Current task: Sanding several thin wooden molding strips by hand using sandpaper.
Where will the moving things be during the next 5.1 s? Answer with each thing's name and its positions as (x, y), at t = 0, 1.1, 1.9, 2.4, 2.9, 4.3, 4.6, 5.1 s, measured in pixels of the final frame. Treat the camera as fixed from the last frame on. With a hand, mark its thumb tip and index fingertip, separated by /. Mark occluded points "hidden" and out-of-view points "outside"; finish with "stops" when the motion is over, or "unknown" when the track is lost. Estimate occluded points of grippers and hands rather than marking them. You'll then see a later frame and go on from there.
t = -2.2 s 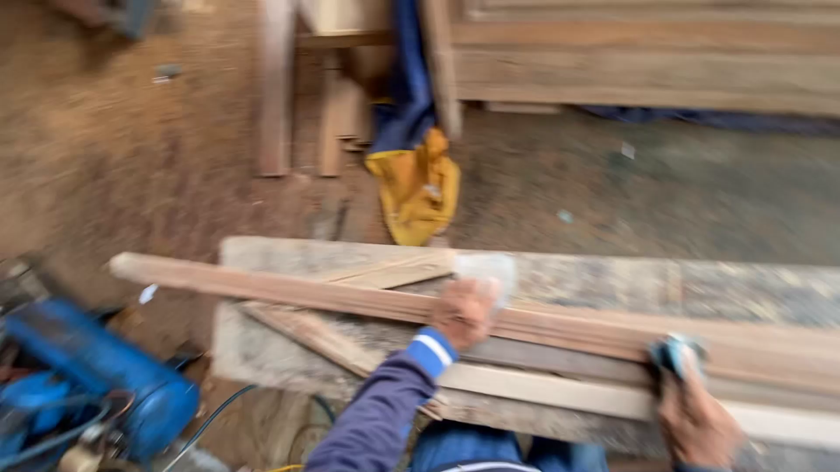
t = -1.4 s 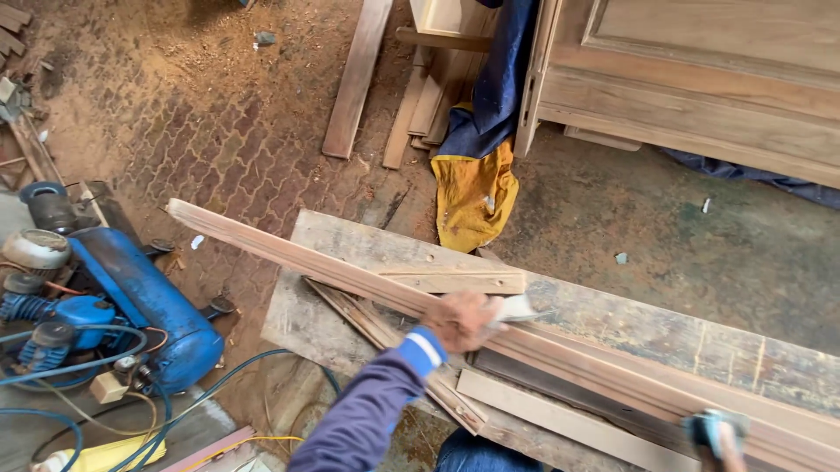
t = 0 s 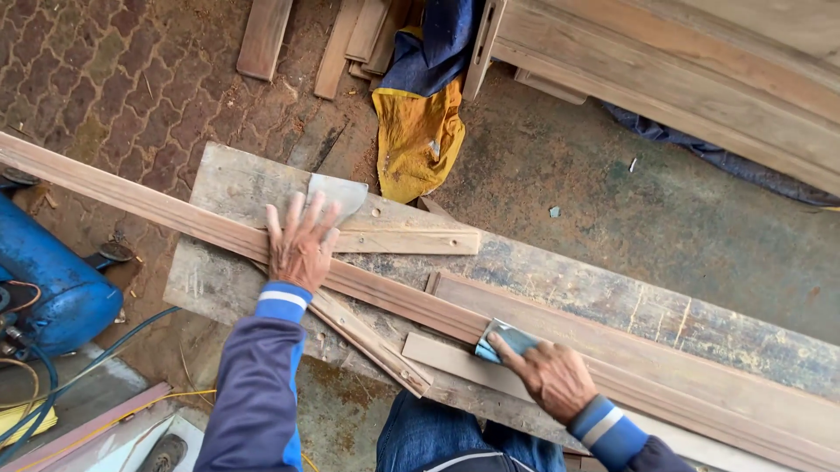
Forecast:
folded blue sandpaper: (504, 342) (450, 327) (409, 308) (368, 302) (385, 309) (579, 363) (503, 335) (425, 319)
long grooved wooden molding strip: (413, 305) (336, 274) (330, 273) (342, 271) (365, 277) (496, 303) (481, 304) (358, 275)
right hand: (523, 360)/(494, 326) (472, 339)/(441, 309) (432, 326)/(402, 294) (389, 316)/(361, 287) (409, 331)/(382, 297) (593, 387)/(568, 349) (519, 358)/(495, 323) (448, 334)/(418, 302)

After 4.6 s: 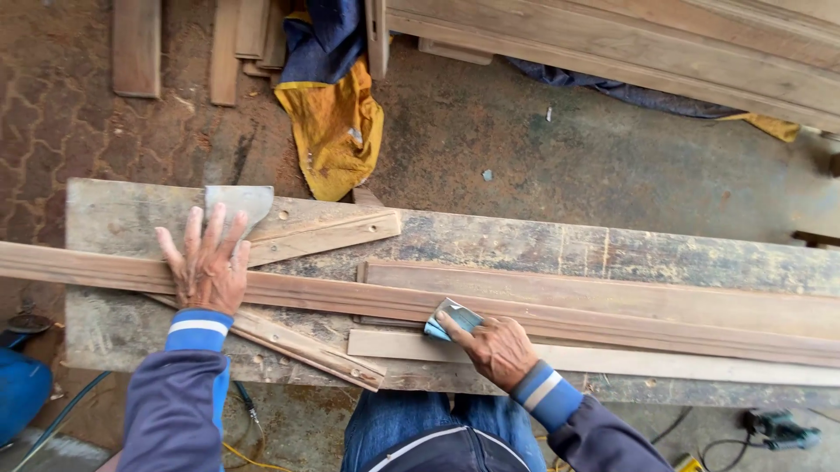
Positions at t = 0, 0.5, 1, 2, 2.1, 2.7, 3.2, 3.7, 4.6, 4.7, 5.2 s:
folded blue sandpaper: (453, 320) (374, 321) (455, 329) (481, 305) (491, 300) (483, 308) (453, 296) (450, 313) (364, 301) (387, 314) (382, 313)
grey-white sandpaper sheet: (239, 210) (251, 210) (247, 203) (229, 221) (245, 225) (409, 277) (389, 300) (277, 285) (226, 203) (231, 206) (219, 214)
long grooved wooden molding strip: (409, 304) (273, 302) (323, 308) (299, 332) (310, 332) (310, 332) (310, 332) (310, 332) (203, 304) (202, 311) (153, 326)
left hand: (245, 245)/(241, 214) (258, 247)/(251, 215) (257, 244)/(251, 210) (249, 244)/(237, 212) (249, 253)/(253, 238) (378, 290)/(409, 273) (366, 312)/(397, 293) (276, 307)/(279, 280) (241, 237)/(227, 208) (243, 240)/(229, 211) (231, 248)/(219, 221)
right hand: (472, 339)/(443, 310) (399, 330)/(363, 306) (473, 346)/(442, 318) (494, 303)/(481, 294) (507, 295)/(489, 284) (499, 301)/(481, 292) (472, 314)/(463, 288) (474, 336)/(452, 310) (380, 324)/(367, 309) (406, 335)/(393, 319) (398, 329)/(388, 317)

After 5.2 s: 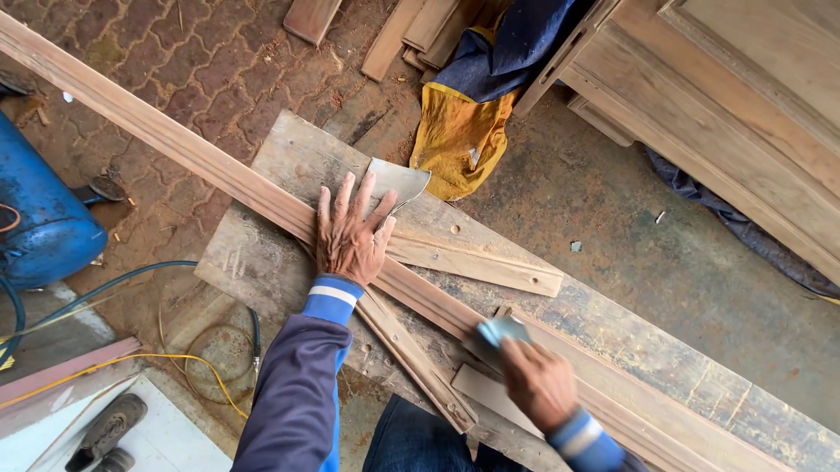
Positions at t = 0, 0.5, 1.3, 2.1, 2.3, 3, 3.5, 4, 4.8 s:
folded blue sandpaper: (497, 337) (510, 346) (454, 310) (453, 310) (410, 280) (611, 410) (513, 335) (490, 324) (532, 360)
grey-white sandpaper sheet: (395, 186) (391, 184) (389, 184) (378, 191) (375, 193) (380, 182) (449, 207) stops
long grooved wooden molding strip: (409, 290) (396, 292) (382, 282) (356, 282) (340, 275) (517, 334) (559, 336) (519, 318) (520, 327)
left hand: (391, 221)/(393, 192) (388, 221)/(389, 191) (385, 219)/(386, 190) (371, 212)/(357, 172) (369, 214)/(356, 174) (375, 201)/(370, 169) (440, 243)/(449, 213) stops
right hand: (508, 359)/(505, 343) (515, 363)/(512, 354) (461, 333)/(458, 318) (456, 337)/(456, 325) (420, 309)/(415, 298) (619, 432)/(620, 418) (530, 362)/(527, 349) (498, 351)/(495, 336) (546, 388)/(541, 367)

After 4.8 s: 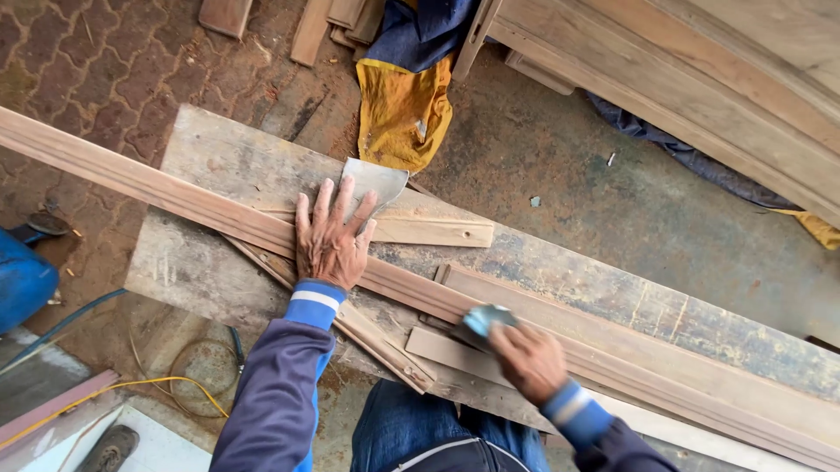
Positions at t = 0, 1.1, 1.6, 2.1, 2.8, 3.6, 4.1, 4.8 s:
folded blue sandpaper: (486, 323) (452, 319) (363, 283) (390, 296) (372, 277) (567, 335) (460, 301) (494, 294)
grey-white sandpaper sheet: (374, 186) (326, 173) (298, 172) (293, 171) (288, 166) (300, 165) (303, 176) (316, 172)
long grooved wooden molding strip: (413, 291) (371, 287) (318, 270) (335, 278) (326, 271) (420, 298) (428, 298) (405, 283)
left hand: (371, 223)/(372, 192) (330, 207)/(327, 177) (300, 208)/(300, 180) (295, 206)/(293, 178) (292, 202)/(290, 173) (302, 196)/(302, 169) (307, 209)/(307, 183) (325, 205)/(320, 177)
right hand: (502, 346)/(495, 327) (468, 350)/(454, 326) (384, 308)/(366, 289) (410, 321)/(396, 300) (389, 302)/(377, 282) (565, 341)/(568, 349) (472, 316)/(472, 305) (496, 305)/(495, 305)

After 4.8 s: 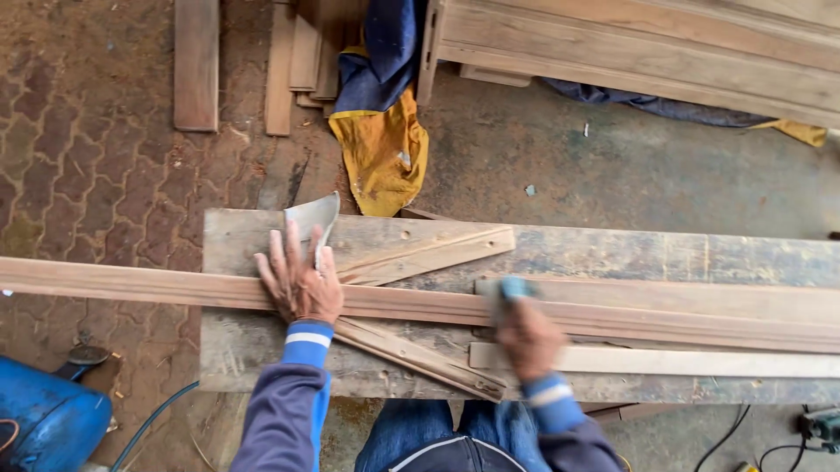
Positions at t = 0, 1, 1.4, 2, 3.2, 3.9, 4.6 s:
folded blue sandpaper: (508, 296) (367, 285) (471, 295) (519, 294) (314, 287) (297, 288) (573, 318)
grey-white sandpaper sheet: (314, 222) (305, 223) (243, 210) (225, 206) (224, 203) (202, 202) (435, 223)
long grooved wooden molding strip: (420, 305) (440, 310) (392, 306) (392, 298) (383, 300) (394, 302) (501, 309)
left hand: (328, 251)/(318, 225) (318, 252)/(306, 228) (259, 238)/(246, 211) (241, 231)/(228, 210) (239, 232)/(226, 207) (219, 231)/(206, 210) (446, 253)/(440, 225)
right hand: (512, 306)/(511, 307) (378, 311)/(372, 299) (472, 305)/(476, 302) (517, 299)/(523, 306) (341, 313)/(323, 293) (333, 319)/(316, 302) (594, 333)/(586, 318)

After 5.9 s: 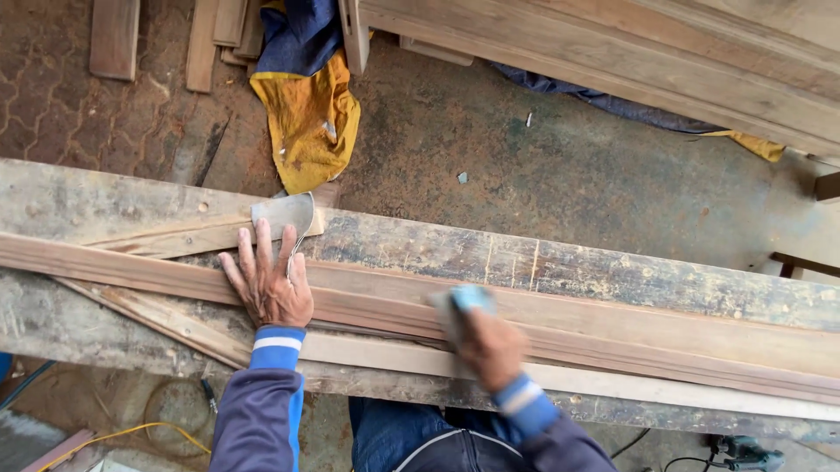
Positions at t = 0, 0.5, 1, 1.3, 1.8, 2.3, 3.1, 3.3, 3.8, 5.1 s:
folded blue sandpaper: (462, 308) (413, 301) (476, 293) (501, 293) (418, 288) (484, 316) (425, 323) (399, 317) (395, 315) (290, 269)
grey-white sandpaper sheet: (286, 219) (316, 210) (349, 220) (341, 210) (344, 216) (324, 219) (310, 225) (306, 224) (301, 223) (216, 208)
long grooved wooden molding strip: (413, 319) (478, 321) (430, 312) (437, 309) (472, 318) (435, 319) (364, 321) (347, 321) (338, 319) (264, 298)
left hand: (299, 255)/(291, 226) (329, 252)/(323, 221) (343, 258)/(351, 230) (342, 253)/(347, 222) (344, 259)/(348, 227) (332, 261)/(329, 230) (317, 266)/(309, 228) (316, 268)/(305, 229) (314, 264)/(299, 227) (234, 240)/(218, 208)
right hand: (467, 339)/(471, 308) (421, 326)/(421, 317) (471, 312)/(468, 315) (498, 314)/(502, 303) (416, 307)/(417, 300) (496, 335)/(493, 325) (443, 341)/(435, 328) (418, 345)/(404, 322) (410, 331)/(401, 321) (303, 294)/(293, 283)

